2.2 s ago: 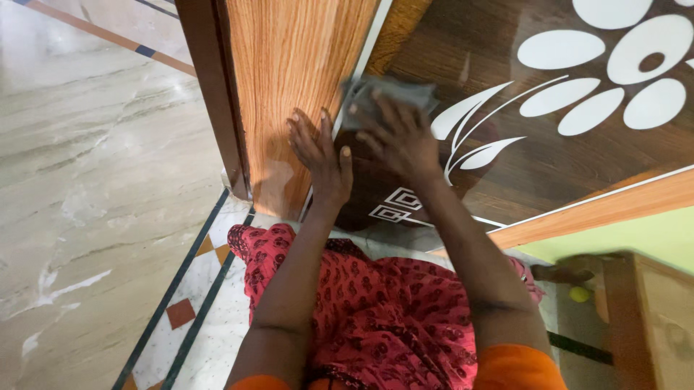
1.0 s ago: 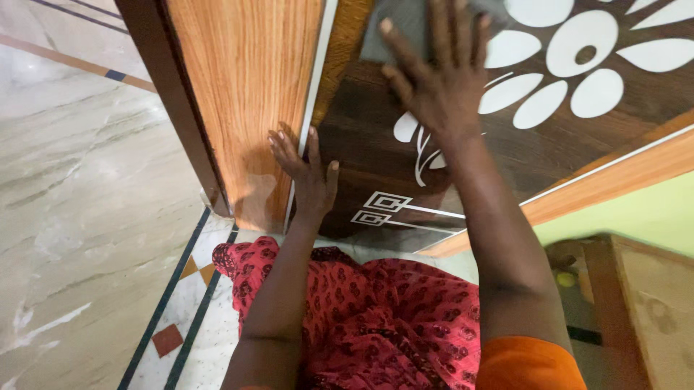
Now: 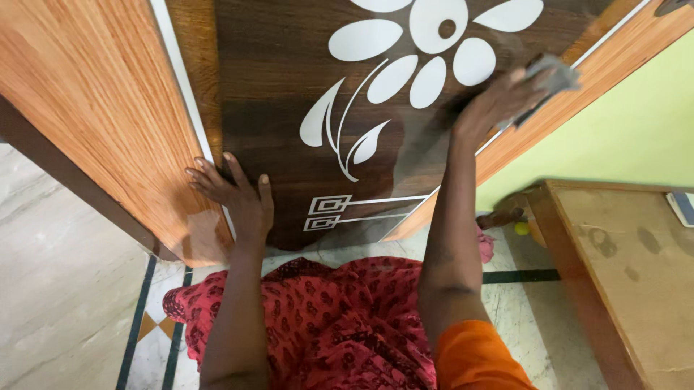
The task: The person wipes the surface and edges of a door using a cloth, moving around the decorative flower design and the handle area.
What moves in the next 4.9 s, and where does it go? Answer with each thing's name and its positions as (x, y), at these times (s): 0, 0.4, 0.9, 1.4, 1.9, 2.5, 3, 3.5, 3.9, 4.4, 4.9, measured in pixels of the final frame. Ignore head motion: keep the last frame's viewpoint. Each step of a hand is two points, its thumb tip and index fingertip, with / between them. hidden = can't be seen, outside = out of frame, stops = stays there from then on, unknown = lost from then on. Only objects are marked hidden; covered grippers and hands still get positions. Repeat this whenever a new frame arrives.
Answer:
grey cleaning cloth: (548, 85) (615, 46) (492, 164) (504, 70) (301, 171) outside (320, 165) outside (271, 103) (329, 17) hidden
left hand: (264, 175)/(228, 156) (263, 173)/(227, 155) (265, 172)/(231, 151) (265, 176)/(230, 154) (261, 178)/(228, 153) (260, 178)/(226, 153) (260, 179)/(227, 154) (263, 180)/(230, 155) (254, 187)/(216, 162) (248, 186)/(218, 155) (231, 194)/(187, 167)
right hand: (510, 77)/(547, 75) (576, 33)/(622, 20) (497, 150)/(503, 152) (464, 72)/(505, 57) (286, 204)/(275, 185) outside (303, 199)/(293, 177) (378, 29)/outside (253, 159)/(238, 128) (305, 85)/(308, 36) unknown

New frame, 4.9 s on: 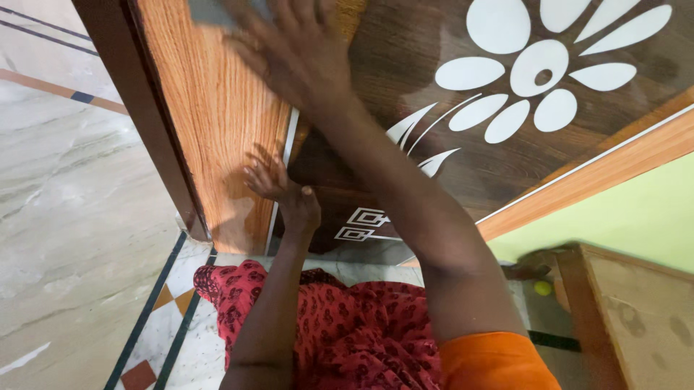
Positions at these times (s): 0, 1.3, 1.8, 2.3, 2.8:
grey cleaning cloth: hidden (517, 191) (413, 197) (434, 146) hidden
left hand: (306, 188)/(275, 155) (341, 189)/(324, 161) (393, 266)/(405, 238) (440, 181)/(428, 134) unknown

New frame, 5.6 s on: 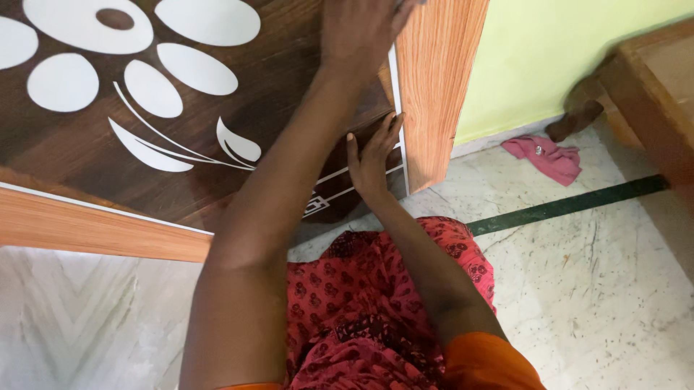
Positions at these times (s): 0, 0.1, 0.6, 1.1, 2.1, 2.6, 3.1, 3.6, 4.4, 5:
grey cleaning cloth: (410, 3) (453, 13) hidden hidden (68, 214) (276, 177) (264, 173) (306, 125) (274, 195) outside
left hand: (418, 15)/(398, 5) (441, 33)/outside unknown
right hand: (349, 135)/(394, 112) (337, 138)/(379, 107) (352, 136)/(395, 113) (348, 140)/(383, 112) (317, 165)/(319, 140) (271, 227)/(251, 210) (267, 220)/(249, 206) (295, 158)/(305, 120) (277, 228)/(259, 203) (112, 27)/outside

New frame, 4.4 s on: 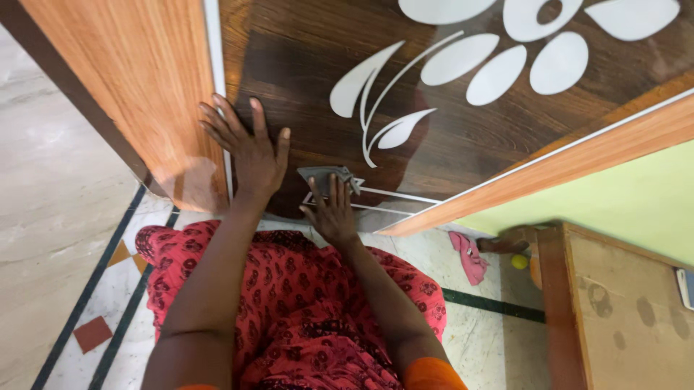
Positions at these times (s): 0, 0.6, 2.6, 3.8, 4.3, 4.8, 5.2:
grey cleaning cloth: (329, 181) (639, 25) hidden outside (253, 101) outside (686, 147)
left hand: (287, 129)/(254, 101) (287, 135)/(255, 105) (234, 129)/(192, 96) (213, 130)/(163, 105) (242, 142)/(195, 107) (270, 130)/(224, 104) (272, 129)/(225, 107)
right hand: (302, 211)/(312, 179) (548, 32)/(635, 14) unknown

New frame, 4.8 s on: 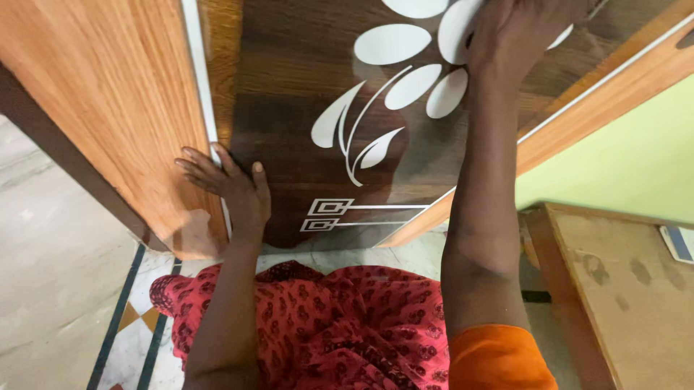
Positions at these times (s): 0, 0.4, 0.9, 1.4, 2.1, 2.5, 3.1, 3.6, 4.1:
grey cleaning cloth: (580, 9) (604, 118) (463, 180) (397, 47) (499, 155) (454, 150) (416, 143) (412, 189) (402, 73)
right hand: outside (580, 115)/(610, 113) (491, 165)/(478, 151) (326, 89)/(368, 51) (482, 149)/(508, 147) (422, 143)/(459, 142) (389, 160)/(419, 137) (400, 180)/(427, 182) (361, 109)/(383, 70)

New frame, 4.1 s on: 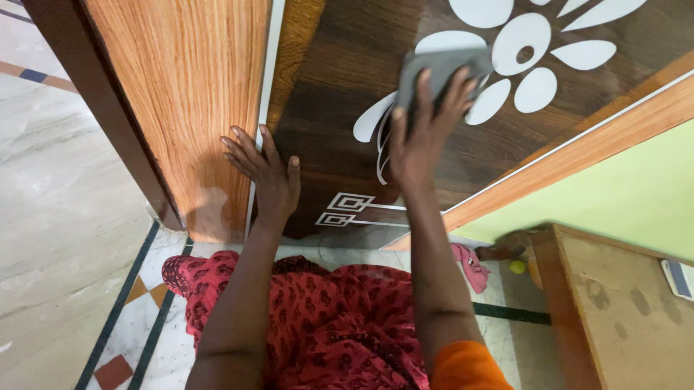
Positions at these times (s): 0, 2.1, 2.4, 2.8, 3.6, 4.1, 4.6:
grey cleaning cloth: (445, 78) outside (350, 77) (254, 153) (663, 34) outside (652, 130)
left hand: (296, 158)/(260, 128) (283, 155)/(249, 122) (273, 160)/(233, 130) (261, 168)/(218, 139) (282, 155)/(249, 135) stops
right hand: (399, 108)/(427, 73) (419, 5)/outside outside (251, 190)/(230, 159) (612, 26)/outside (662, 119)/outside (596, 122)/(654, 119)

